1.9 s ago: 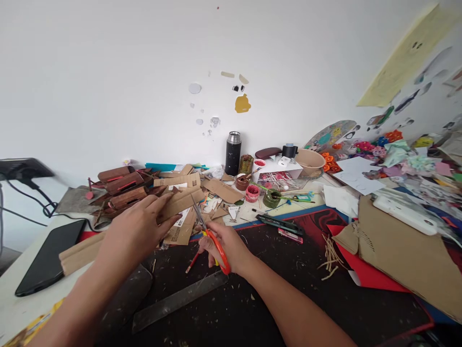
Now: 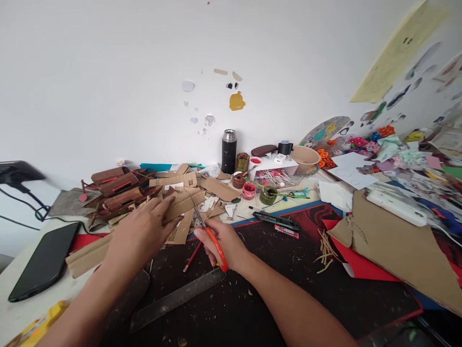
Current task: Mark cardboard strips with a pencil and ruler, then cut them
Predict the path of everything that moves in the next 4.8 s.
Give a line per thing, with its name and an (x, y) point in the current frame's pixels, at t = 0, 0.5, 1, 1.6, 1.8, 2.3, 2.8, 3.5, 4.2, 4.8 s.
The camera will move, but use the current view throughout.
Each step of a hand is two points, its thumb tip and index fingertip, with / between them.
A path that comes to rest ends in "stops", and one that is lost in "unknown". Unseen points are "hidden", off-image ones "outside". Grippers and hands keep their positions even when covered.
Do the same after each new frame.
left hand: (175, 212)/(171, 195) (176, 212)/(172, 195) (174, 213)/(173, 195) (172, 216)/(174, 195) (170, 216)/(172, 196) (172, 219)/(175, 202) (173, 218)/(175, 201) (173, 218)/(174, 206) stops
right hand: (188, 232)/(200, 239) (193, 235)/(205, 241) (195, 236)/(205, 241) (182, 249)/(194, 244) unknown

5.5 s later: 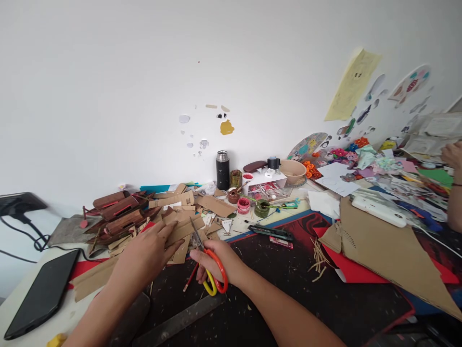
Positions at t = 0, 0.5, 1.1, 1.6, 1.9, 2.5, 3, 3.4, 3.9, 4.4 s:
scissors with orange and yellow handles: (206, 254) (204, 255) (205, 255) (204, 257) (204, 257) (204, 257) (206, 257) (204, 256) (207, 250) (215, 242)
long brown cardboard strip: (140, 254) (134, 258) (140, 258) (140, 256) (140, 258) (138, 258) (139, 260) (141, 260) (144, 257) (157, 251)
left hand: (176, 237)/(175, 221) (171, 241)/(173, 224) (176, 242)/(176, 227) (175, 243)/(176, 228) (177, 242)/(177, 232) (174, 243)/(175, 230) (175, 247)/(178, 234) (177, 246)/(179, 233) (179, 243)/(179, 227) (186, 246)/(191, 229)
right hand: (184, 255)/(196, 260) (184, 263)/(189, 259) (185, 249)/(197, 260) (187, 253)/(196, 264) (190, 255)/(196, 265) (184, 254)/(196, 262) (184, 251)/(195, 262) (188, 253)/(196, 264) (191, 245)/(198, 255) (201, 231)/(207, 243)

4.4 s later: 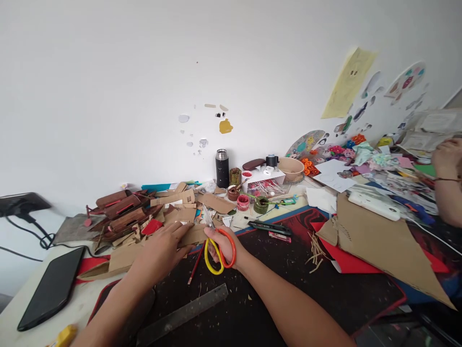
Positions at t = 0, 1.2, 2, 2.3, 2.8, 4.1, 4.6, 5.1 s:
scissors with orange and yellow handles: (216, 237) (224, 227) (206, 249) (204, 253) (191, 258) (190, 256) (191, 256) (190, 261)
long brown cardboard strip: (160, 247) (181, 217) (156, 213) (130, 213) (131, 210) (110, 217) (130, 204) (134, 205)
right hand: (202, 227)/(209, 239) (213, 218)/(220, 227) (191, 243)/(195, 254) (198, 243)/(185, 255) (180, 255)/(175, 264) (175, 253)/(178, 263) (174, 255)/(176, 263) (171, 263)/(173, 266)

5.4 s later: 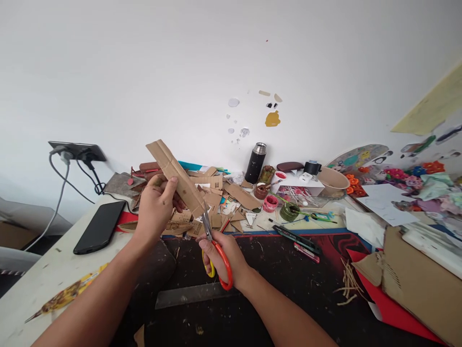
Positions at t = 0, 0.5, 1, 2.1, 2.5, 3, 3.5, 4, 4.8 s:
left hand: (179, 176)/(176, 182) (182, 177)/(178, 183) (183, 177)/(179, 183) (197, 186)/(190, 189) stops
right hand: (197, 241)/(196, 245) (196, 240)/(196, 245) (197, 239)/(199, 245) (199, 237)/(199, 242) (199, 238)/(202, 243) (199, 236)/(206, 247) (200, 234)/(208, 248) (203, 236)/(208, 251) (197, 238)/(204, 246)

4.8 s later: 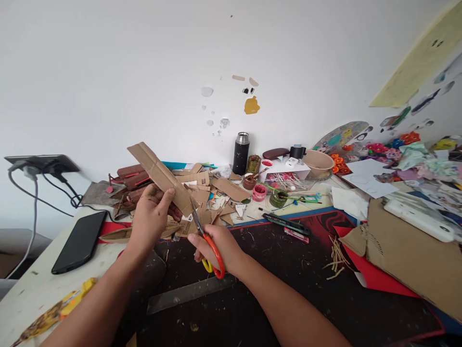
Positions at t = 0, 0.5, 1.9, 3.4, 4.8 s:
long brown cardboard strip: (162, 179) (160, 178) (163, 180) (168, 181) (171, 185)
left hand: (177, 187)/(170, 191) (176, 186)/(169, 191) (178, 187)/(172, 192) (183, 190)/(175, 194) (186, 192)/(178, 194)

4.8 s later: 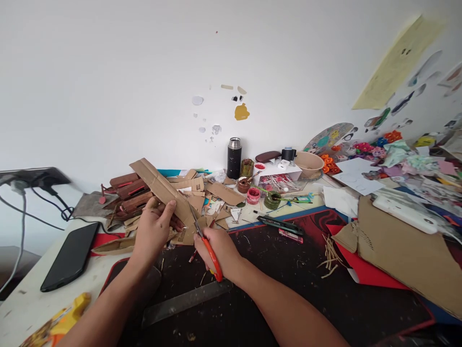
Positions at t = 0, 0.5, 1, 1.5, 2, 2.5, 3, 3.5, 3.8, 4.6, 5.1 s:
right hand: (188, 238)/(199, 250) (181, 245)/(195, 250) (175, 257)/(186, 247) (177, 255)/(190, 249) (178, 253)/(190, 250) (183, 248)/(195, 252) (181, 251)/(195, 251) (176, 251)/(189, 249) (183, 245)/(196, 251) (191, 241)/(199, 252) (185, 248)/(193, 252)

